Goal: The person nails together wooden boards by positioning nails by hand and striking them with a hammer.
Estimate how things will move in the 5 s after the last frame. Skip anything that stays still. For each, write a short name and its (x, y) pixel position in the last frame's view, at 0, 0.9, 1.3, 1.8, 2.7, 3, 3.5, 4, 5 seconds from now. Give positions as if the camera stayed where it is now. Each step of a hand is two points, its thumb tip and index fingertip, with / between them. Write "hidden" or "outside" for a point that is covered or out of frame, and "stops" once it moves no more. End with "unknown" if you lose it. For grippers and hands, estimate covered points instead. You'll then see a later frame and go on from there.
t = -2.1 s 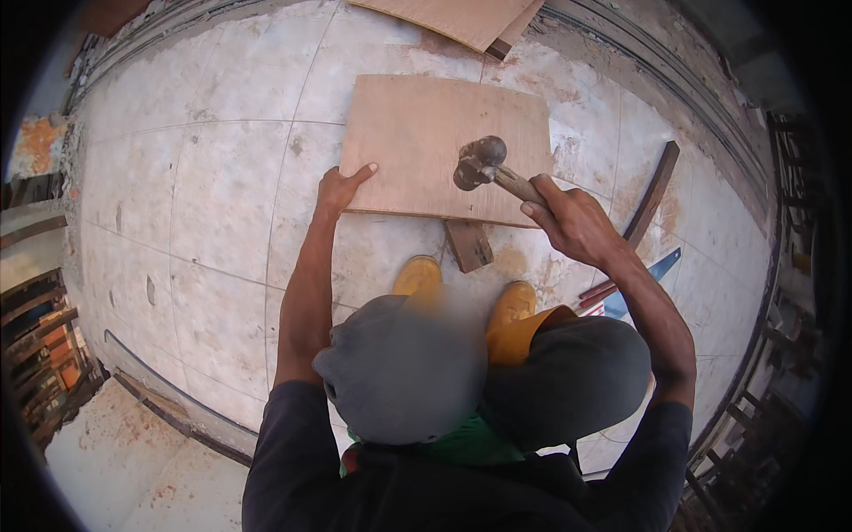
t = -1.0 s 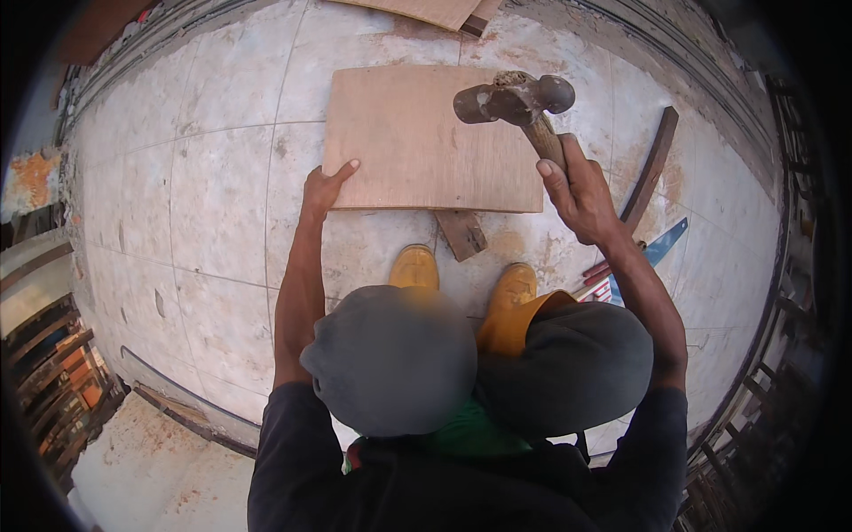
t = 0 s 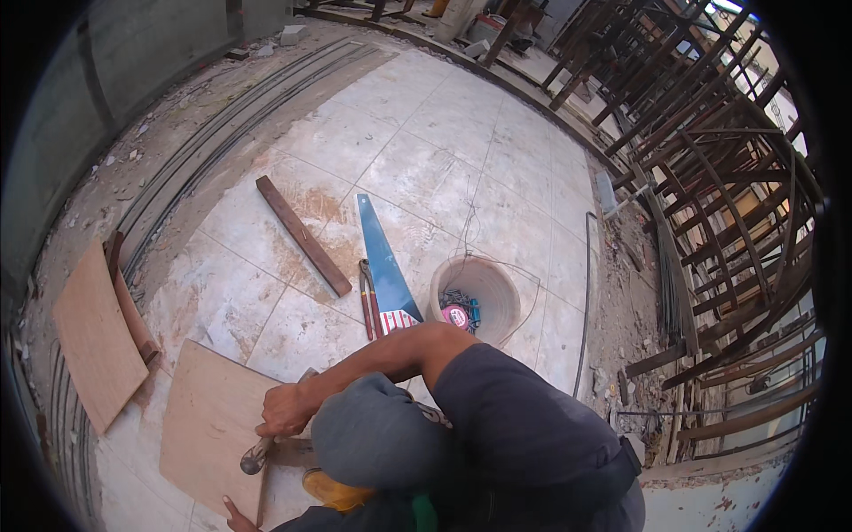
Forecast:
ball-peen hammer with wooden handle: (266, 442) (360, 356) (372, 358) (373, 356) (353, 348) (360, 350) (362, 351) (360, 369) (360, 369)
plywood panel with timber frame: (220, 428) (218, 421) (211, 433) (141, 414) (138, 416) (136, 420) (171, 398) (208, 401) (221, 399)
left hand: (226, 496)/(238, 509) (285, 481)/(249, 463) (248, 490)/(227, 471) (152, 451)/(124, 456) (148, 444)/(118, 445) (127, 438)/(108, 448) (199, 482)/(166, 454) (258, 437)/(225, 422) (247, 469)/(256, 470)
right hand: (284, 434)/(274, 424) (370, 381)/(372, 374) (381, 382)/(384, 379) (387, 377)/(390, 372) (386, 361)/(390, 350) (393, 367)/(397, 354) (377, 369)/(376, 344) (324, 454)/(293, 430) (311, 450)/(300, 428)

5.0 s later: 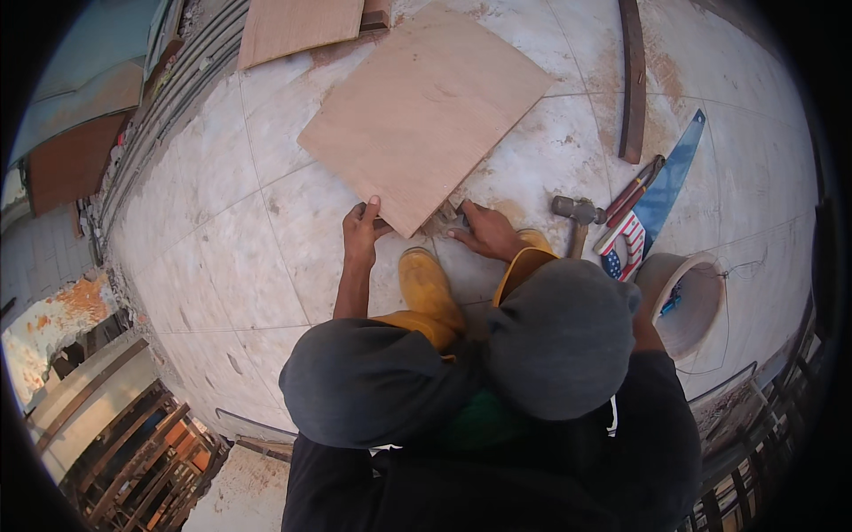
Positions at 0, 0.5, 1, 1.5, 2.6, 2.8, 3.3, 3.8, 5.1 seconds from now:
ball-peen hammer with wooden handle: (579, 234) (579, 234) (579, 234) (577, 232) (585, 166) (444, 69) (267, 116) (275, 120) (284, 112)
plywood panel with timber frame: (423, 116) (422, 116) (421, 112) (427, 111) (332, 58) (329, 58) (336, 55) (336, 56) (344, 49)
short wooden block: (445, 218) (437, 215) (437, 212) (431, 200) stops
left hand: (377, 194)/(382, 199) (374, 192)/(377, 195) (399, 203)/(378, 190) (402, 226)/(369, 193) (332, 159)/(293, 146) (338, 143)/(300, 140) (354, 145)/(312, 138) (352, 146)/(311, 141) (346, 143)/(305, 134)
right hand: (452, 236)/(464, 208) (450, 221)/(456, 199) (452, 216)/(458, 198) (560, 235)/(574, 233) (579, 205)/(587, 188) (489, 124)/(486, 77) (336, 125)/(303, 74) (347, 136)/(309, 82) (346, 126)/(316, 68)

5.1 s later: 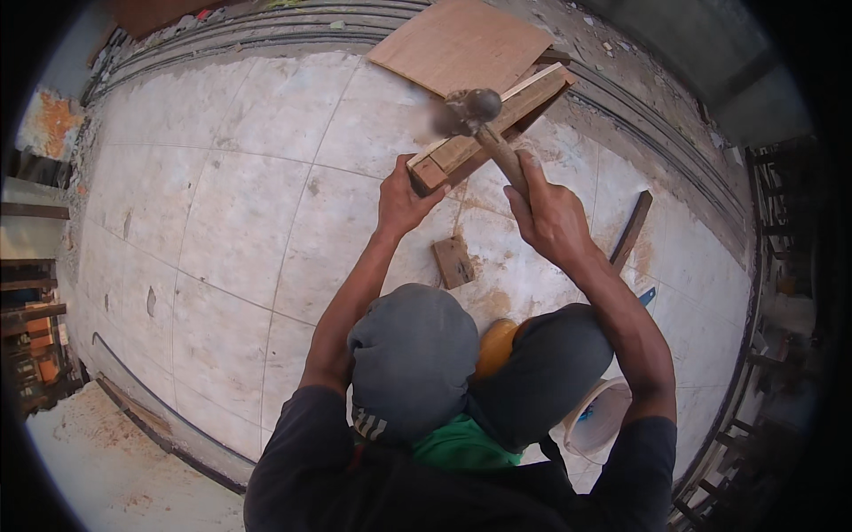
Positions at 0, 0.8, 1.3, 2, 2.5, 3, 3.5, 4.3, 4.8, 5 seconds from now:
ball-peen hammer with wooden handle: (501, 153) (519, 145) (569, 275) (558, 269) (555, 276) stops
plywood panel with timber frame: (493, 129) (483, 125) (494, 181) (474, 192) (465, 188) (452, 176) (445, 168) (460, 182) (475, 191) (475, 190)
left hand: (443, 186)/(416, 158) (436, 182)/(402, 145) (437, 249)/(440, 228) (395, 253)/(415, 243) (376, 237)/(370, 229) (369, 220)/(367, 224) (369, 221)/(363, 227) (387, 239)/(387, 248) (414, 255)/(403, 261) (426, 258)/(412, 261)
right hand: (510, 187)/(521, 144) (529, 184)/(538, 157) (555, 291)/(565, 283) (548, 280)/(560, 277) (543, 337)/(550, 338) (580, 397)/(585, 394) (581, 400)/(582, 398) (590, 390)/(589, 389) (635, 381)/(629, 382) (552, 286)/(551, 287)

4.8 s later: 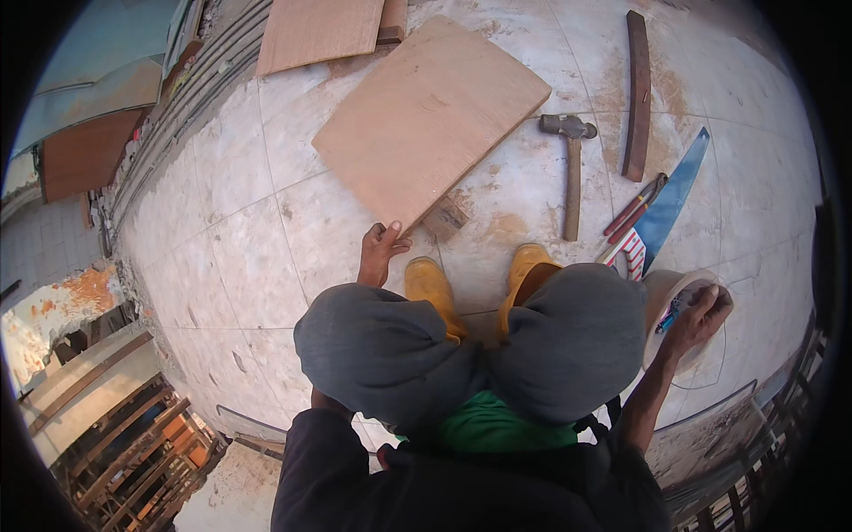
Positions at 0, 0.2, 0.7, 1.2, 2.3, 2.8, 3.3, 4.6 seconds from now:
plywood panel with timber frame: (429, 120) (424, 121) (419, 125) (416, 125) (423, 121) (425, 115) (419, 114) (410, 116)
short wooden block: (443, 218) (443, 218) (440, 221) (436, 213) (442, 203) (430, 206) (411, 218) (411, 218)
left hand: (398, 222)/(398, 229) (410, 218)/(407, 224) (409, 219)/(404, 217) (392, 214)/(391, 196) (411, 201)/(406, 191) (414, 199)/(414, 195) (408, 201)/(386, 194) (408, 201)/(406, 197)
right hand: (714, 283)/(708, 283) (562, 188)/(564, 189) (467, 234)/(466, 227) (467, 251)/(456, 250) (479, 227)/(482, 220) (464, 208)/(465, 202) (415, 193)/(413, 185) (572, 185)/(594, 176)

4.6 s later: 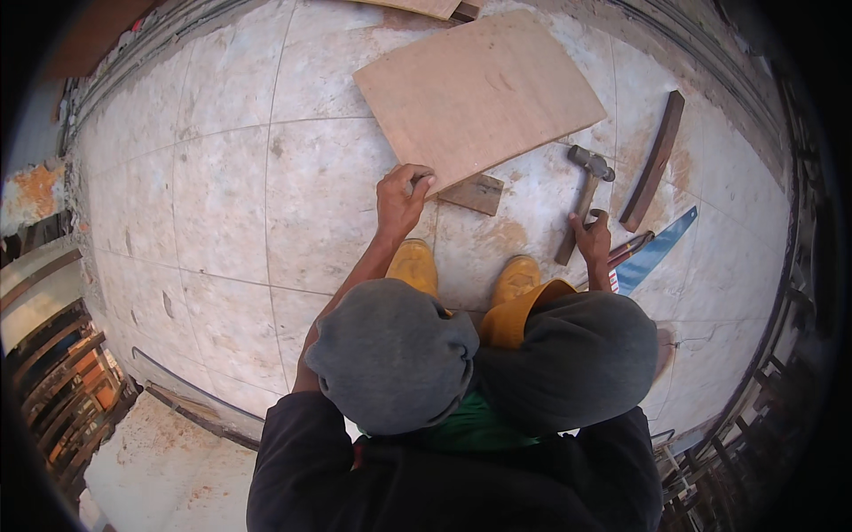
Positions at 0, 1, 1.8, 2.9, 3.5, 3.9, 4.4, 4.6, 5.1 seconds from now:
ball-peen hammer with wooden handle: (586, 197) (500, 171) (482, 180) (526, 183) (515, 201) (521, 159) (483, 141) (487, 145) (501, 142)
small metal nail: (425, 180) (432, 183) (430, 185) (450, 180) (450, 180) (450, 180) (450, 180) (450, 180) hidden
left hand: (434, 178)/(432, 173) (445, 182)/(442, 178) (443, 185)/(441, 178) (436, 129)/(401, 141) stops
right hand: (576, 216)/(595, 214) (522, 196)/(528, 175) (509, 205)/(511, 179) (530, 213)/(536, 182) (522, 223)/(525, 191) (526, 194)/(532, 160) (508, 148)/(503, 139) (507, 152)/(507, 144) (518, 152)/(517, 150)

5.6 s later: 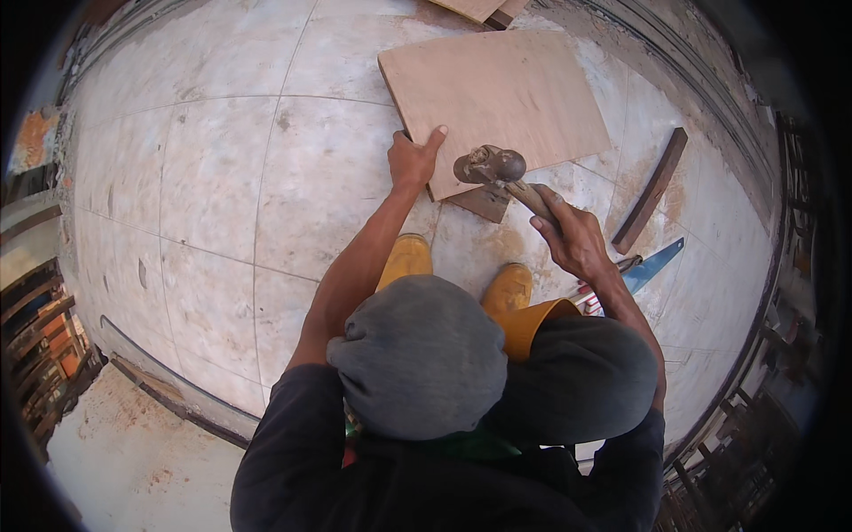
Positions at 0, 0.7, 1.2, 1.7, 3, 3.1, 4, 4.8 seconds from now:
ball-peen hammer with wooden handle: (522, 193) (532, 196) (534, 199) (514, 202) (535, 202) (546, 204) (518, 209) (555, 234)
plywood panel with timber frame: (493, 106) (497, 105) (502, 104) (504, 106) (500, 110) (499, 111) (505, 110) (513, 108)
left hand: (449, 129)/(414, 139) (451, 130)/(413, 140) (448, 131)/(414, 141) (451, 132)/(415, 142) (445, 132)/(410, 142) (446, 132)/(411, 141) (447, 133)/(414, 143) (431, 138)/(414, 125)
right hand: (538, 220)/(540, 182) (532, 223)/(536, 184) (530, 221)/(539, 187) (528, 225)/(533, 191) (527, 221)/(538, 197) (533, 223)/(545, 198) (516, 228)/(525, 210) (543, 258)/(539, 254)

